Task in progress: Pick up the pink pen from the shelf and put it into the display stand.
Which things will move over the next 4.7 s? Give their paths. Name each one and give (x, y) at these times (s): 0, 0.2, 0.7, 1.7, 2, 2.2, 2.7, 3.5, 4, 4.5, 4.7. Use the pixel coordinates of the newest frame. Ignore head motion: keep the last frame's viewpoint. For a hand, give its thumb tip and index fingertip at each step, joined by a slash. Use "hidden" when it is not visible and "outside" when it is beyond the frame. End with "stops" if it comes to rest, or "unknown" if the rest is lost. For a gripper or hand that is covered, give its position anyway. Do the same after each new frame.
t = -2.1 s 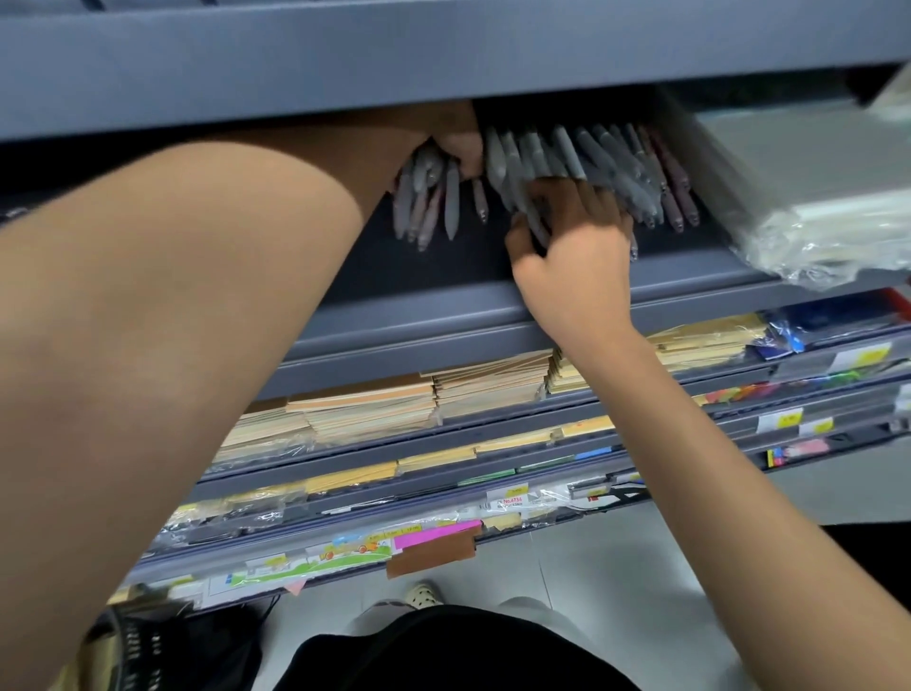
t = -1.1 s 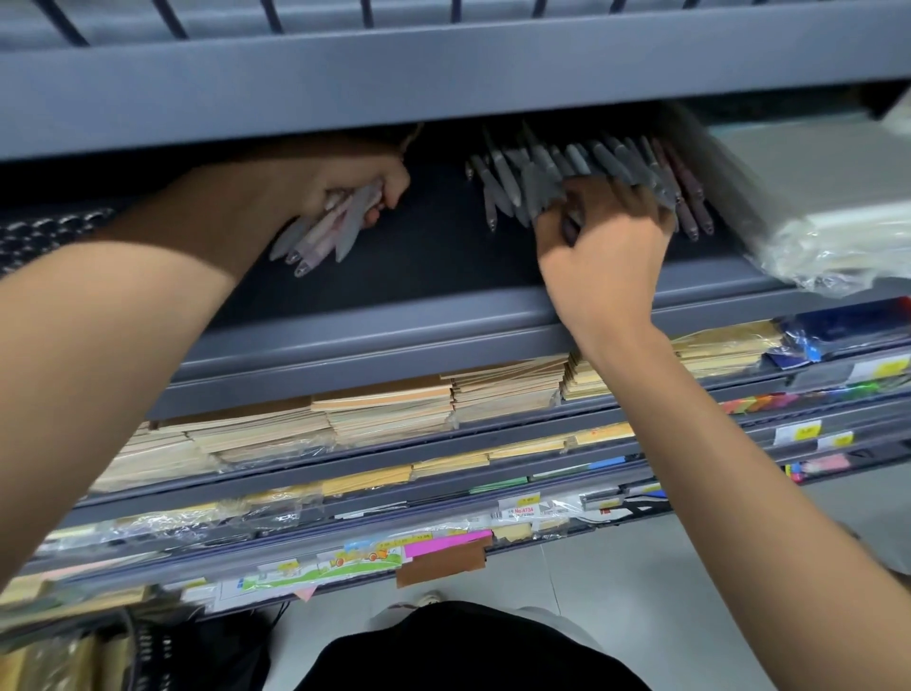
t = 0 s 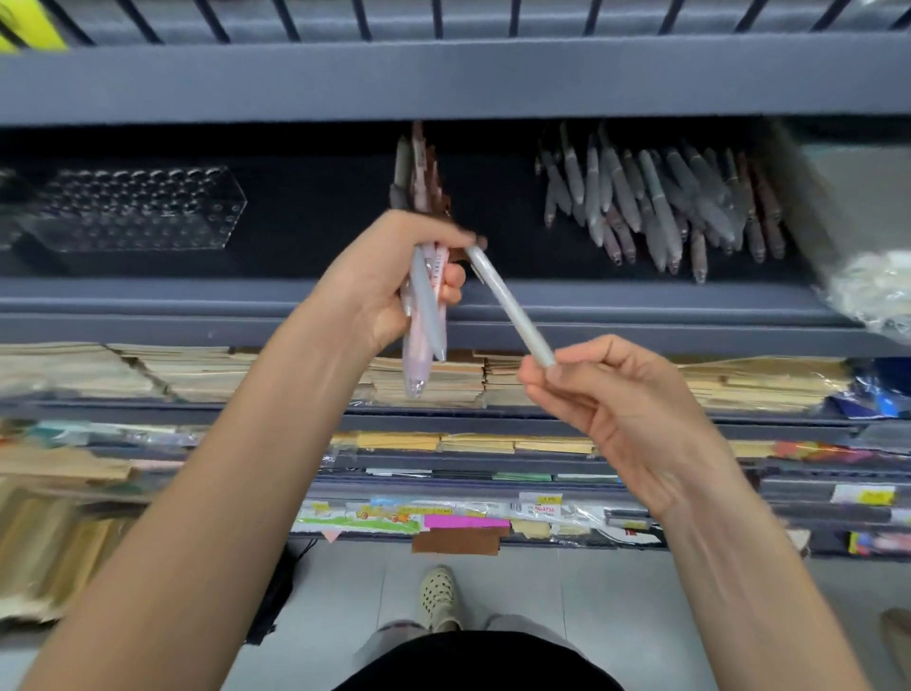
bunch of pink and grey pens: (424, 261) (381, 280) (136, 462) outside outside outside outside outside outside outside outside
light grey pen: (512, 309) (467, 339) (311, 379) outside outside outside outside outside stops
left hand: (475, 248)/(488, 254) (441, 274)/(440, 272) (202, 439)/(185, 417) outside outside outside outside outside outside outside outside
right hand: (545, 380)/(554, 365) (502, 401)/(485, 374) (349, 411)/(296, 410) outside outside outside outside outside outside outside (18, 143)/outside

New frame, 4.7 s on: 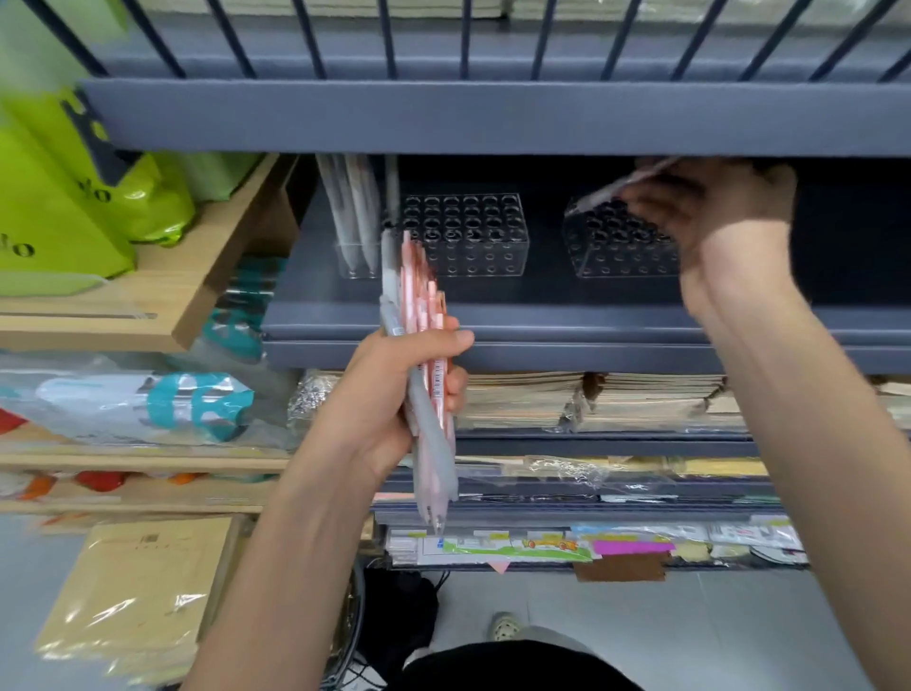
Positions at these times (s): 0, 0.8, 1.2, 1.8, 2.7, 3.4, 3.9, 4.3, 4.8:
bunch of pink and grey pens: (424, 378) (455, 372) (455, 372) (460, 390) (427, 345) (335, 349) (284, 399) (246, 426) (239, 438)
pink pen: (633, 178) (591, 185) stops
grey pen: hidden hidden hidden (447, 415) (466, 400) (456, 419) (452, 191) (401, 178) (395, 184)
left hand: (480, 345)/(462, 323) (502, 326)/(485, 314) (504, 330)/(491, 319) (517, 375)/(503, 352) (468, 298)/(451, 300) (371, 304)/(345, 301) (322, 351)/(299, 342) (285, 378)/(262, 373) (278, 390)/(259, 379)
right hand: (703, 172)/(672, 158) (602, 147)/(580, 181) (599, 145)/(575, 178) (533, 209)/(540, 226) (508, 466)/(534, 471) (492, 470)/(503, 471) (433, 231)/(443, 213) (404, 186)/(402, 187) (406, 200)/(407, 198)

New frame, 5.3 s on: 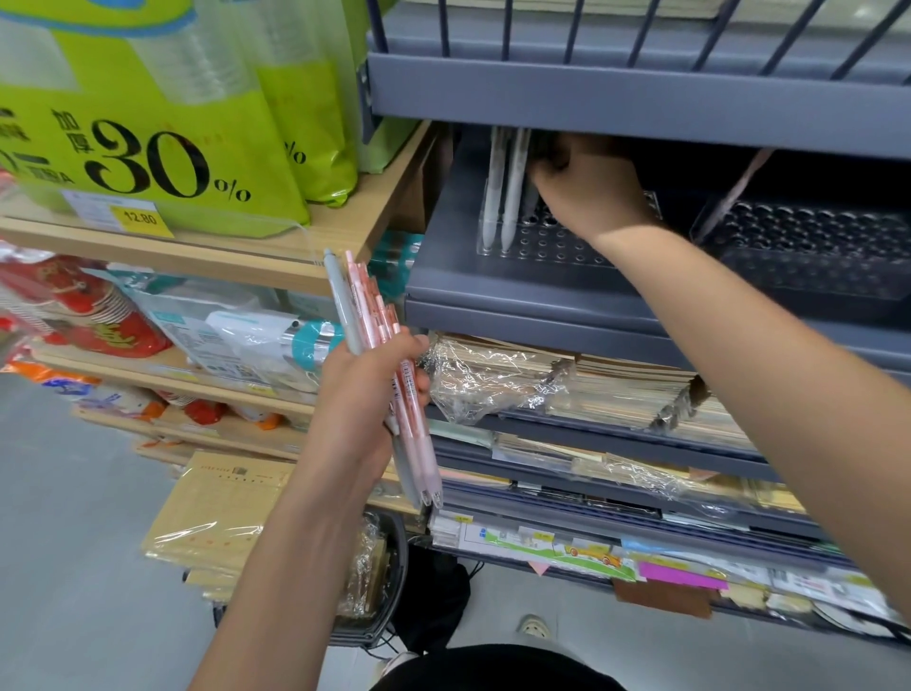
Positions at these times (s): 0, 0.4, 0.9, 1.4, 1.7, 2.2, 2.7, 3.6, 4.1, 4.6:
bunch of pink and grey pens: (389, 380) (387, 379) (414, 352) (530, 339) (585, 338) (606, 334) (618, 322) (583, 344) (549, 344) (544, 312)
pink pen: hidden hidden hidden (595, 343) (680, 366) (720, 352) (823, 306) (755, 196) (778, 196) (778, 196)
pink pen: hidden hidden hidden hidden hidden hidden hidden hidden (589, 375) (625, 388)
left hand: (427, 342)/(409, 328) (426, 339)/(410, 327) (438, 298)/(433, 304) (561, 290)/(560, 298) (622, 288)/(616, 303) (636, 286)/(632, 305) (645, 273)/(646, 282) (616, 305)/(611, 306) (584, 305)/(585, 310) (579, 288)/(577, 292)
right hand: (541, 158)/(547, 163) (540, 160)/(547, 180) (490, 368)/(505, 384) (612, 395)/(610, 392) (680, 398)/(673, 393) (724, 386)/(712, 391) (776, 339)/(753, 350) (738, 201)/(733, 206) (725, 278)/(721, 310) (648, 471)/(655, 471)

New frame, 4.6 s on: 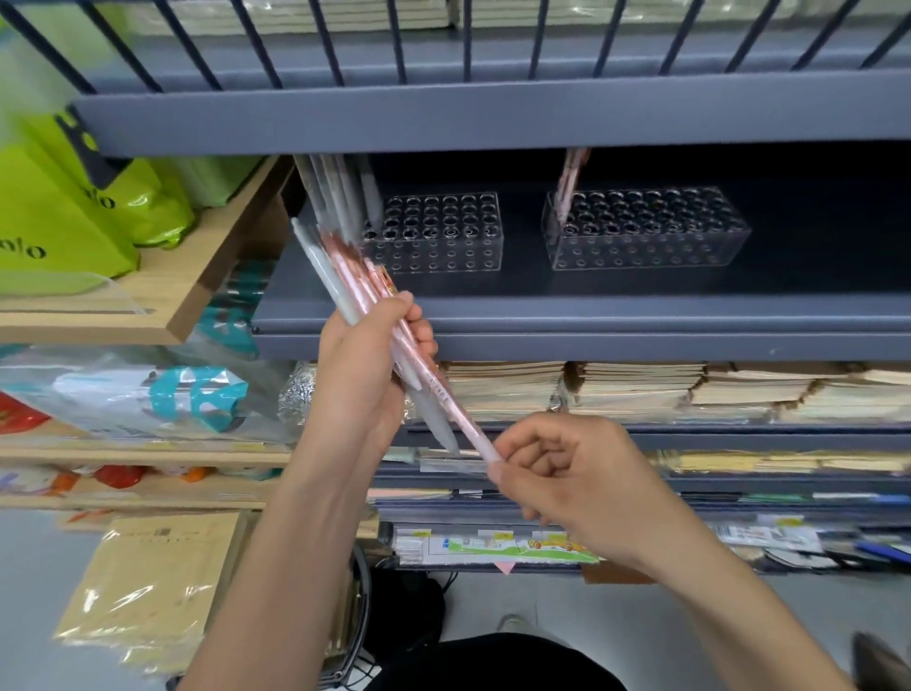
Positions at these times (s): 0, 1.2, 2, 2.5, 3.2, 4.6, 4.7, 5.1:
bunch of pink and grey pens: (380, 328) (430, 354) (416, 354) (442, 357) (469, 347) (428, 365) stops
pink pen: (444, 396) (575, 196) (574, 200) (575, 195) hidden hidden hidden hidden
pink pen: hidden hidden hidden (468, 351) (592, 237) (569, 213) (573, 201) (573, 201)
pink pen: hidden hidden hidden hidden hidden (460, 331) (467, 331) (522, 292)
left hand: (412, 299)/(410, 303) (465, 319)/(455, 313) (460, 329)/(469, 334) (490, 344)/(484, 331) (502, 319)/(501, 318) (466, 344)/(467, 344) (466, 344)/(468, 345) (470, 334)/(477, 331)
right hand: (489, 474)/(493, 472) (559, 206)/(578, 227) (566, 187)/(579, 196) (471, 308)/(475, 311) (618, 212)/(625, 205) (558, 175)/(568, 205) (497, 242)/(503, 258) (555, 242)/(545, 250)

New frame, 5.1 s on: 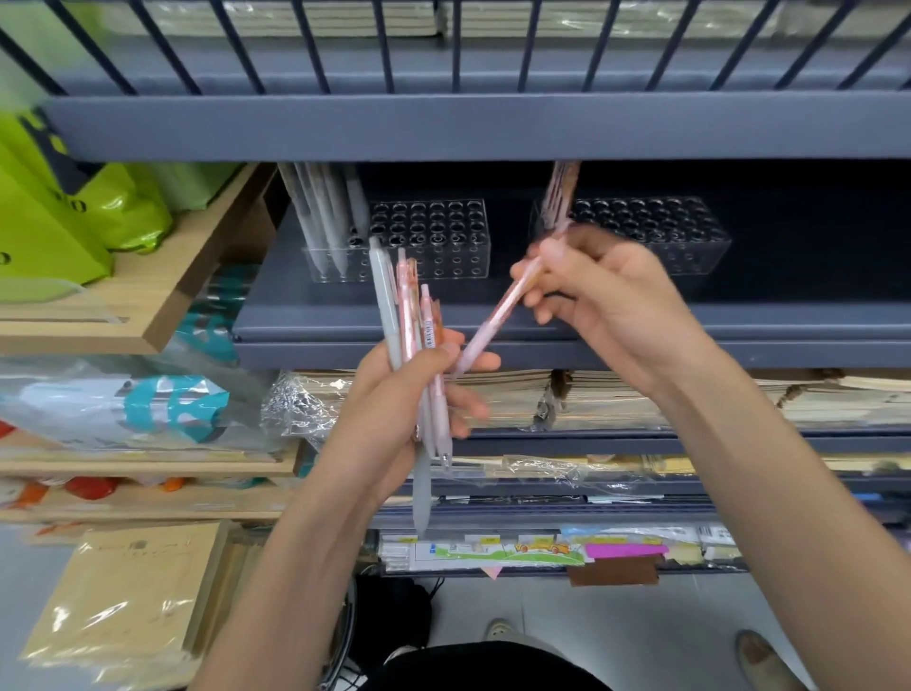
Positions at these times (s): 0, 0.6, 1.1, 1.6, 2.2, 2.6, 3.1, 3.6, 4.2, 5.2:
bunch of pink and grey pens: (414, 370) (470, 357) (473, 351) (481, 362) (510, 368) (486, 378) (467, 374) (458, 377) (474, 369) (502, 368)
pink pen: (510, 302) (618, 176) (571, 193) (575, 194) (598, 189) (598, 189) (598, 189) hidden hidden hidden
pink pen: (434, 370) (494, 358) (494, 355) (503, 363) (548, 363) (659, 202) (599, 189) (578, 201) (576, 200) (596, 201)
light grey pen: hidden hidden (476, 330) (485, 344) (520, 347) (497, 359) (484, 358) (474, 361) (495, 347) (539, 349)
left hand: (458, 344)/(465, 340) (506, 319)/(498, 315) (502, 313)/(500, 321) (514, 324)/(506, 327) (544, 328)/(538, 331) (495, 318)/(502, 341) (480, 332)/(485, 345) (470, 344)/(475, 351) (490, 337)/(493, 344) (524, 348)/(540, 343)
right hand: (543, 253)/(533, 259) (672, 158)/(673, 155) (594, 145)/(583, 164) (591, 140)/(582, 158) (555, 299)/(550, 310) (727, 171)/(714, 160) (631, 152)/(622, 159) (585, 146)/(582, 149) (580, 149)/(581, 167) (556, 280)/(561, 305)

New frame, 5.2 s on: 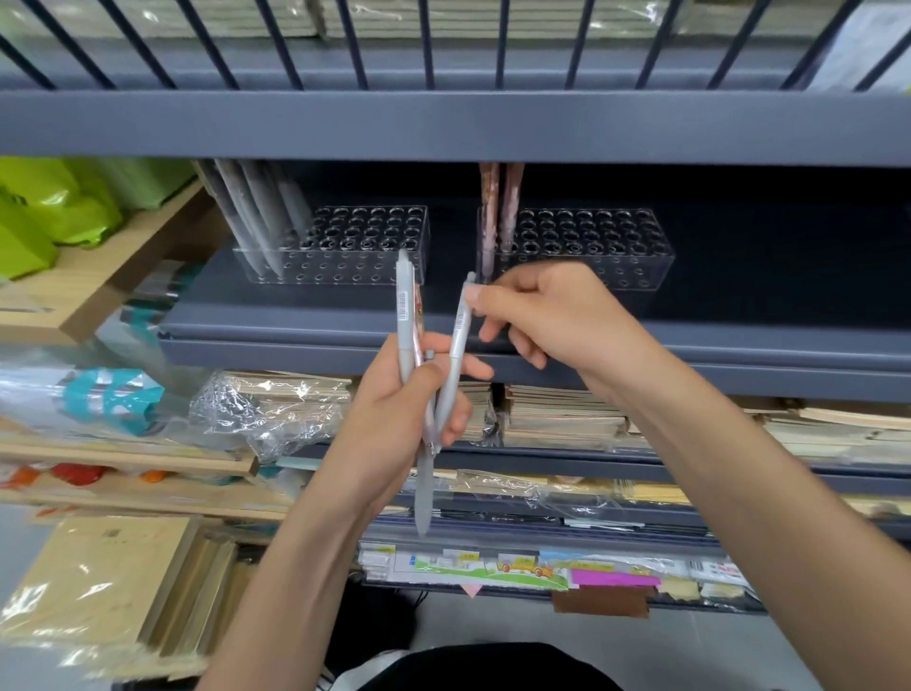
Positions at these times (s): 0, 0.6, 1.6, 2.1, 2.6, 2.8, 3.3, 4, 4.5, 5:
bunch of pink and grey pens: (416, 378) (331, 382) (141, 392) (149, 385) (162, 386) (171, 376) (210, 390) (197, 386) (155, 396) (165, 396)
light grey pen: (454, 359) (389, 311) (279, 202) (280, 204) (263, 202) (263, 202) (263, 202) (263, 202) (263, 202) hidden
grey pen: (426, 453) (342, 453) (143, 467) (160, 448) (177, 435) (185, 445) (244, 392) (304, 254) (287, 208) (276, 213)
left hand: (438, 358)/(459, 354) (350, 361)/(369, 354) (170, 356)/(185, 368) (161, 360)/(189, 354) (176, 358)/(199, 336) (190, 362)/(219, 335) (227, 383)/(256, 362) (213, 391)/(239, 371) (150, 392)/(170, 414) (148, 398)/(187, 413)
right hand: (469, 288)/(477, 315) (392, 274)/(387, 273) (272, 169)/(299, 187) (274, 180)/(297, 189) (189, 317)/(210, 329) (195, 350)/(200, 353) (248, 295)/(262, 313) (298, 219)/(301, 235) (285, 193)/(289, 207) (260, 197)/(286, 202)

